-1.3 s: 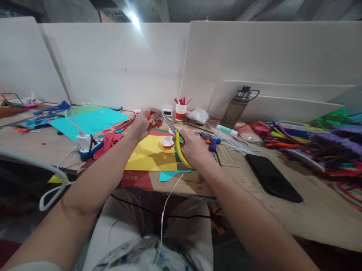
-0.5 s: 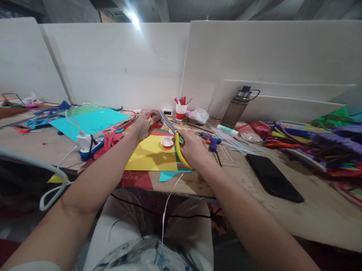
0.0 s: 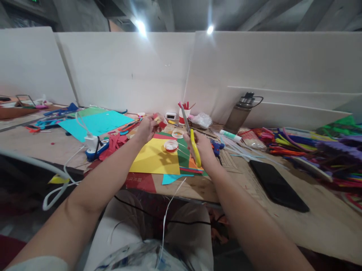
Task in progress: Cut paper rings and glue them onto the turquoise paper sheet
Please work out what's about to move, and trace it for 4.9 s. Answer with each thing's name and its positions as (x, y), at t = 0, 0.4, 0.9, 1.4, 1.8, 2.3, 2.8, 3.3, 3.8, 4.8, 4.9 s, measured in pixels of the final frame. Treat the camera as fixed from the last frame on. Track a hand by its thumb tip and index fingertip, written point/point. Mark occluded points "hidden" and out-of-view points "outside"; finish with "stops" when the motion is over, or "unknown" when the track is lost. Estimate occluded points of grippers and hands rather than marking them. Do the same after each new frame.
yellow and red handled scissors: (191, 134) (194, 133) (195, 132) (197, 130) (202, 131) (200, 131) (201, 130) (204, 129) (199, 132) stops
small red paper ring: (157, 120) (154, 121) (159, 136) (162, 138) stops
red paper ring with white inside: (171, 147) (171, 147) (171, 147) (171, 147) (171, 147) (170, 146) (170, 146) (169, 146) (160, 155) stops
thin white paper trimming: (183, 150) (183, 150) (183, 150) (183, 150) (183, 150) (183, 150) (183, 151) (183, 140) (182, 127) hidden hidden
left hand: (164, 117)/(159, 119) (160, 124)/(155, 120) (160, 142)/(159, 137) (161, 136)/(161, 136) (175, 136)/(176, 134) (182, 152)/(186, 149) (183, 147)/(183, 152) (180, 140)/(182, 143) (182, 129)/(183, 132) (179, 180)/(181, 176) (185, 158)/(185, 160)
right hand: (182, 133)/(183, 137) (188, 127)/(187, 135) (187, 130)/(188, 136) (186, 129)/(189, 136) (191, 128)/(192, 134) (190, 129)/(191, 133) (189, 130)/(193, 133) (194, 127)/(197, 132) (191, 131)/(194, 135) stops

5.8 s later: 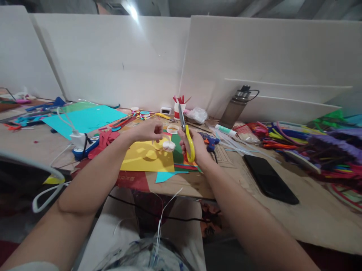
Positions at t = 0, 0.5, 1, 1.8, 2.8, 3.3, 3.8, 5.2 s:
yellow and red handled scissors: (186, 130) (185, 131) (186, 127) (175, 135) stops
red paper ring with white inside: (158, 143) (172, 137) (165, 129) (157, 121) (155, 120) (156, 120) (155, 120) (154, 121)
left hand: (162, 138)/(160, 137) (171, 123)/(171, 128) (173, 121)/(168, 123) (161, 112)/(157, 113) (160, 113)/(155, 113) (161, 111)/(157, 114) (161, 110)/(157, 116) (164, 117)/(160, 122)
right hand: (174, 131)/(179, 134) (174, 136)/(177, 132) (175, 129)/(176, 128) (171, 140)/(172, 141) (174, 142)/(171, 136) (173, 141)/(171, 132) stops

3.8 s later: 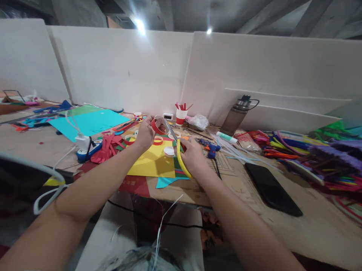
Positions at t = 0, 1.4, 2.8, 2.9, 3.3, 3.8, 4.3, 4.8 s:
left hand: (164, 117)/(160, 121) (167, 123)/(163, 128) (165, 121)/(163, 124) (167, 123)/(165, 128) (167, 126)/(165, 130) (165, 123)/(164, 125) (169, 128)/(165, 131) (167, 126)/(165, 128)

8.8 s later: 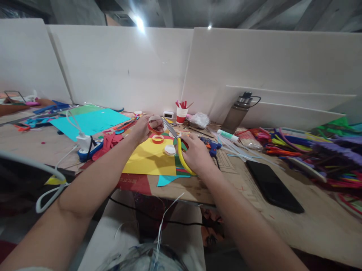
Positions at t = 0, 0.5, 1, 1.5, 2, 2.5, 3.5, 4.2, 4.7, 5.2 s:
yellow and red handled scissors: (178, 139) (177, 140) (178, 140) (177, 139) (178, 140) (178, 140) (188, 140) stops
red paper ring with white inside: (156, 125) (158, 129) (156, 127) (156, 128) (156, 128) (156, 129) hidden (168, 137) (172, 137) (177, 136)
right hand: (177, 147)/(176, 137) (176, 147)/(175, 138) (179, 148)/(175, 139) (176, 147)/(176, 139) (178, 148)/(175, 139) (177, 147)/(176, 139) (179, 139)/(182, 144) (177, 136)/(183, 139) unknown

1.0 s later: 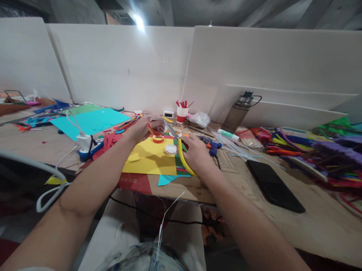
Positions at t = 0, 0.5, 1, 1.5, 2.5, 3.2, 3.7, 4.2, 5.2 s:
yellow and red handled scissors: (178, 139) (178, 139) (178, 139) (178, 139) (189, 139) stops
red paper ring with white inside: (157, 126) (157, 128) (157, 127) (157, 128) hidden (168, 136) (172, 137) (177, 135) (178, 139)
right hand: (179, 148)/(175, 138) (177, 146)/(176, 138) (179, 147)/(176, 138) (177, 146)/(176, 138) (179, 138)/(182, 144) (177, 135)/(183, 138) unknown

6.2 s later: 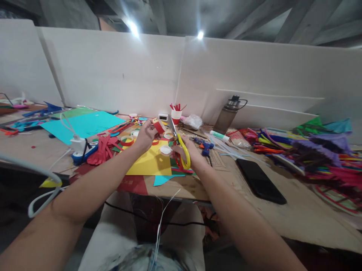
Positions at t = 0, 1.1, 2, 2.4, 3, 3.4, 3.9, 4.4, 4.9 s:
red paper ring with white inside: (158, 128) (164, 135) (154, 127) (152, 127) (154, 125) (152, 125) (152, 124) (156, 130) (155, 127)
left hand: (166, 126)/(160, 125) (170, 130)/(165, 130) (159, 120)/(156, 121) (158, 121)/(156, 122) (162, 122)/(157, 126) (162, 121)/(155, 126) (159, 123)/(155, 127) (165, 127)/(155, 131) (164, 126)/(158, 130)

